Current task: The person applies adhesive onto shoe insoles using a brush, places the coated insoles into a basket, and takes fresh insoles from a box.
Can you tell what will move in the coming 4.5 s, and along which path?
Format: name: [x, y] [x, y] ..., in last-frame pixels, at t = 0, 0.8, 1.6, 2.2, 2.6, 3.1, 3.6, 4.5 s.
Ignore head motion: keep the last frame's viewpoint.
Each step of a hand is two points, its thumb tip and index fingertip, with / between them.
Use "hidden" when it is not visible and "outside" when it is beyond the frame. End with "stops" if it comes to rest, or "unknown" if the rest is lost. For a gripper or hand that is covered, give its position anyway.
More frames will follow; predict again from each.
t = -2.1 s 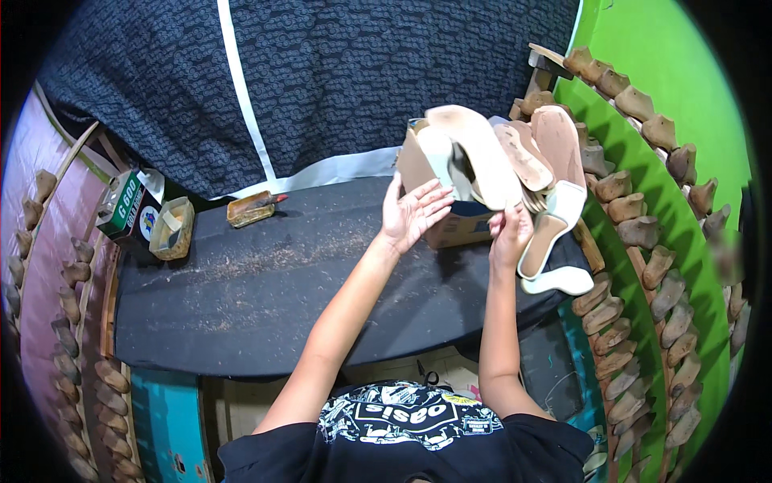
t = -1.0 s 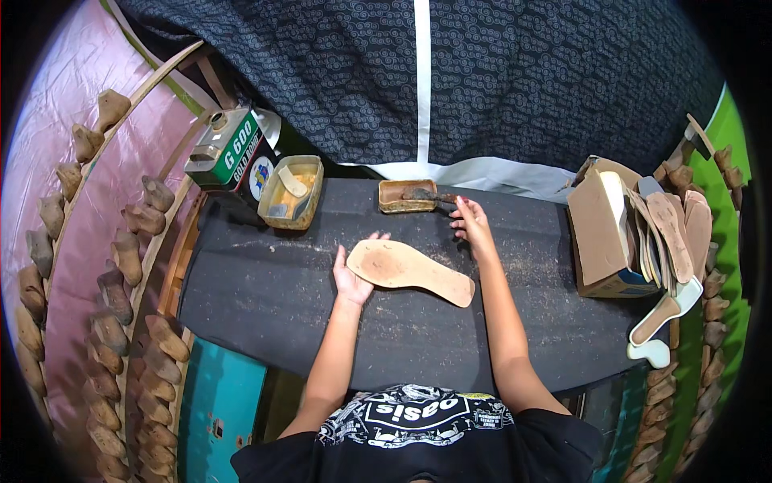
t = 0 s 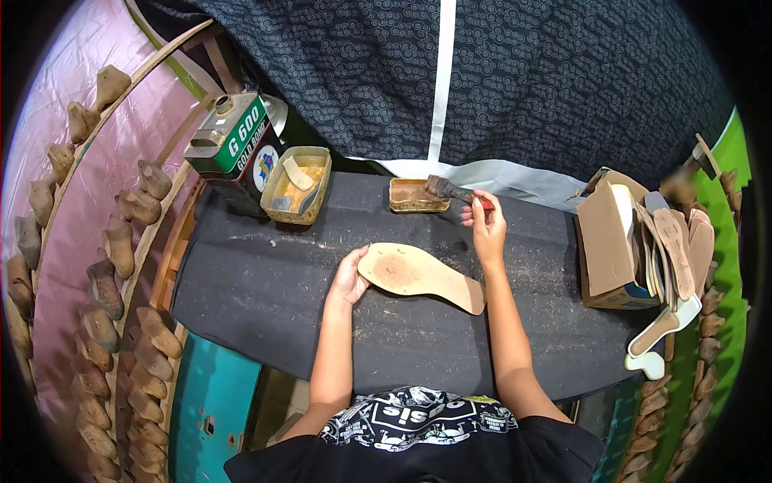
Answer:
plain tan insole: [421, 274] [429, 285] [433, 293] stops
red-handled glue brush: [458, 193] [467, 245] [461, 259] [466, 263] [485, 261] [477, 258] [476, 258] [510, 265]
left hand: [363, 247]/[381, 247] [383, 254]/[397, 260] [386, 256]/[397, 261] [385, 255]/[399, 261] [381, 255]/[394, 261] [386, 255]/[398, 261] stops
right hand: [476, 202]/[475, 192] [505, 255]/[494, 248] [483, 266]/[472, 260] [474, 268]/[475, 260] [494, 264]/[494, 259] [480, 264]/[482, 259] [479, 266]/[480, 260] [519, 264]/[518, 260]

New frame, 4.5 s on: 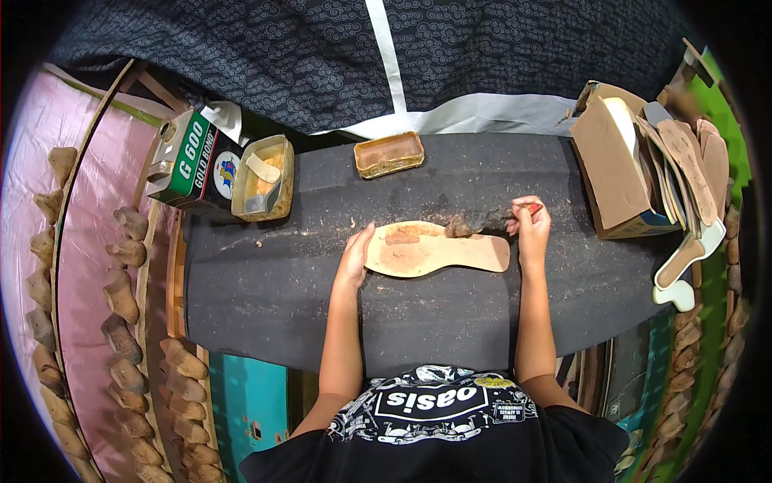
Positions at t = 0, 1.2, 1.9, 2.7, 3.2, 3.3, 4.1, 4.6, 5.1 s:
plain tan insole: [432, 250] [435, 251] [434, 251] [434, 250] [434, 250] [435, 249] [411, 240] [398, 238] [399, 237]
red-handled glue brush: [492, 220] [506, 224] [526, 228] [542, 230] [544, 231] [541, 230] [445, 135] [404, 133] [447, 128]
left hand: [371, 225]/[385, 230] [368, 226]/[381, 229] [366, 226]/[379, 230] [366, 226]/[380, 229] [367, 225]/[380, 229] [367, 225]/[380, 229] [346, 223]/[360, 226] [337, 223]/[353, 226] [337, 222]/[353, 226]
right hand: [516, 206]/[515, 203] [528, 211]/[528, 207] [547, 214]/[547, 210] [563, 217]/[563, 213] [565, 217]/[565, 215] [562, 216]/[563, 213] [461, 127]/[463, 121] [410, 113]/[411, 106] [463, 115]/[465, 113]

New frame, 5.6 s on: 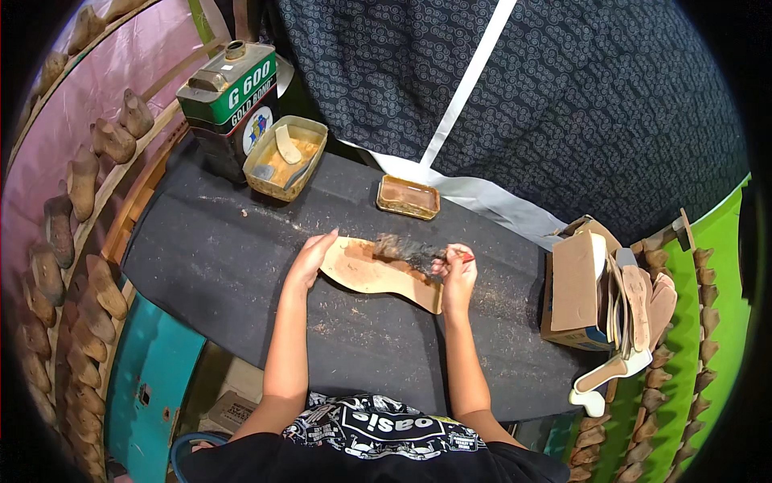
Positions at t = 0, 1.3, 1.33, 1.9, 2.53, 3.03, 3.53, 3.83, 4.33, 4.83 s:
red-handled glue brush: [422, 252] [472, 298] [476, 298] [471, 298] [488, 298] [456, 209] [453, 208] [415, 238] [414, 273] [449, 290]
right hand: [453, 248]/[452, 246] [496, 294]/[497, 291] [499, 297]/[500, 294] [496, 296]/[497, 293] [511, 298]/[512, 296] [475, 213]/[477, 213] [469, 211]/[470, 212] [444, 240]/[445, 237] [440, 272]/[442, 268] [479, 289]/[480, 286]

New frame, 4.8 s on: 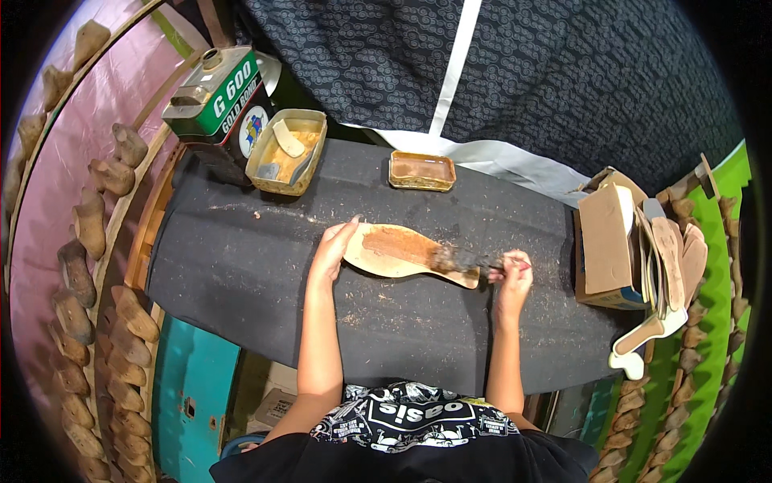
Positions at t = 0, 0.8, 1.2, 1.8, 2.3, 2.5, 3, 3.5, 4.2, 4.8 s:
red-handled glue brush: [478, 262] [465, 269] [409, 255] [414, 256] [437, 273] [412, 269] [444, 279] [433, 275] [449, 277] [472, 280]
right hand: [508, 258]/[509, 254] [493, 265]/[493, 261] [429, 251]/[432, 245] [438, 251]/[439, 246] [460, 270]/[463, 265] [433, 267]/[437, 259] [468, 275]/[469, 271] [456, 270]/[458, 264] [470, 271]/[473, 268] [490, 278]/[493, 274]

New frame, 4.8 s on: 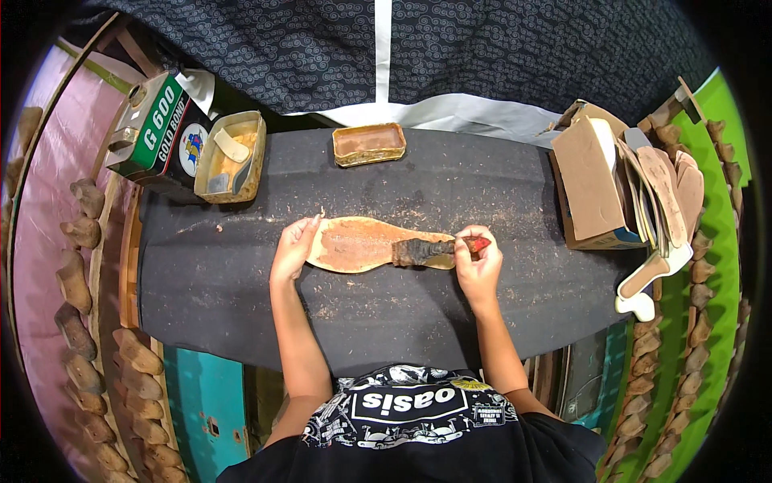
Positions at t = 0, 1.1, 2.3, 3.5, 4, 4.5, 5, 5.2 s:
plain tan insole: [376, 244] hidden [376, 243] [369, 244] [368, 303] [373, 432] [338, 482] outside
red-handled glue brush: [440, 249] [475, 253] [500, 249] [400, 137] stops
right hand: [460, 243]/[462, 238] [498, 245]/[500, 241] [521, 244]/[523, 241] [418, 124]/[419, 127] [445, 166]/[425, 177] [358, 365]/[367, 407] [303, 449]/[324, 466] [288, 464]/[306, 477]

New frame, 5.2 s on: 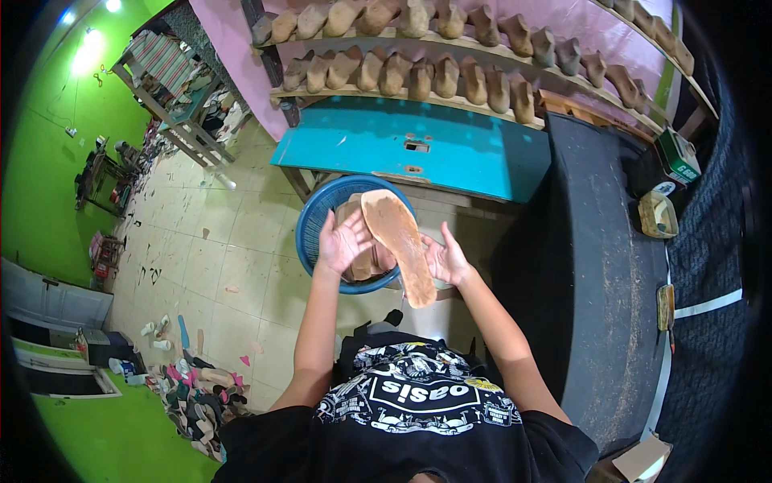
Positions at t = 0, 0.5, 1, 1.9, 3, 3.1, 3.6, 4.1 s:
plain tan insole: [402, 243] [369, 225] [369, 225] hidden hidden hidden hidden hidden
tan insole with printed logos: hidden hidden hidden hidden [669, 405] [660, 368] [636, 304] [639, 304]
left hand: [332, 210]/[362, 211] [343, 207]/[349, 215] [516, 249]/[518, 258] outside [677, 341]/[674, 375] [674, 302]/[679, 333] [650, 253]/[653, 263] [650, 245]/[659, 270]
right hand: [447, 223]/[410, 236] [446, 239]/[430, 248] [545, 315]/[531, 303] outside [621, 453]/[618, 448] [623, 420]/[619, 416] [651, 363]/[642, 361] [668, 339]/[663, 338]

